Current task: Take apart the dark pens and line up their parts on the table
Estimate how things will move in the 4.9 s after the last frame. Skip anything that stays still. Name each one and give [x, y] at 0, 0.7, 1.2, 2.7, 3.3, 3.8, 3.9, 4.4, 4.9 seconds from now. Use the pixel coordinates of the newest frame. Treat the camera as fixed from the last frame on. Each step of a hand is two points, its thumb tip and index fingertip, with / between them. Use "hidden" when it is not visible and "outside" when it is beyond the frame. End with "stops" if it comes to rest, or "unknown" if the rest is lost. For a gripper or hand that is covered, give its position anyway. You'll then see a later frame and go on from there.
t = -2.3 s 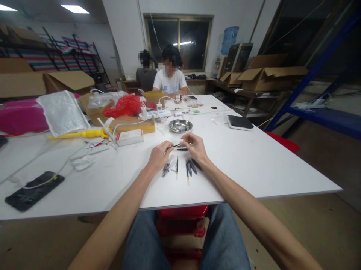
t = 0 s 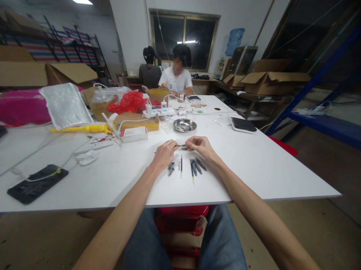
dark pen barrel: [201, 164] [201, 164] [199, 158] [190, 144] [190, 147] [191, 141] [191, 143] [190, 143] [188, 147]
left hand: [177, 147]/[179, 149] [177, 147]/[179, 150] [176, 147]/[177, 150] [177, 148]/[179, 150] [184, 153]/[187, 138] [178, 143]/[179, 143] [178, 145]/[178, 147] [179, 146]/[179, 145] [180, 147]/[179, 149]
right hand: [185, 144]/[186, 145] [201, 162]/[198, 157] [203, 160]/[197, 155] [192, 143]/[189, 143] [185, 146]/[184, 151] [195, 136]/[196, 146] [194, 137]/[196, 147] [192, 139]/[191, 148] [189, 143]/[194, 153]

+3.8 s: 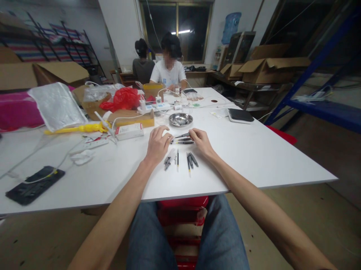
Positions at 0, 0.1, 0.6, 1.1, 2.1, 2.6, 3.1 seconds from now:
left hand: [172, 138]/[173, 137] [173, 139]/[173, 142] [174, 141]/[175, 139] [175, 142]/[174, 143] stops
right hand: [189, 129]/[191, 140] [188, 130]/[191, 141] [186, 133]/[187, 142] [183, 137]/[189, 147] [191, 138]/[190, 137] [182, 208]/[187, 198] [167, 244]/[160, 242]

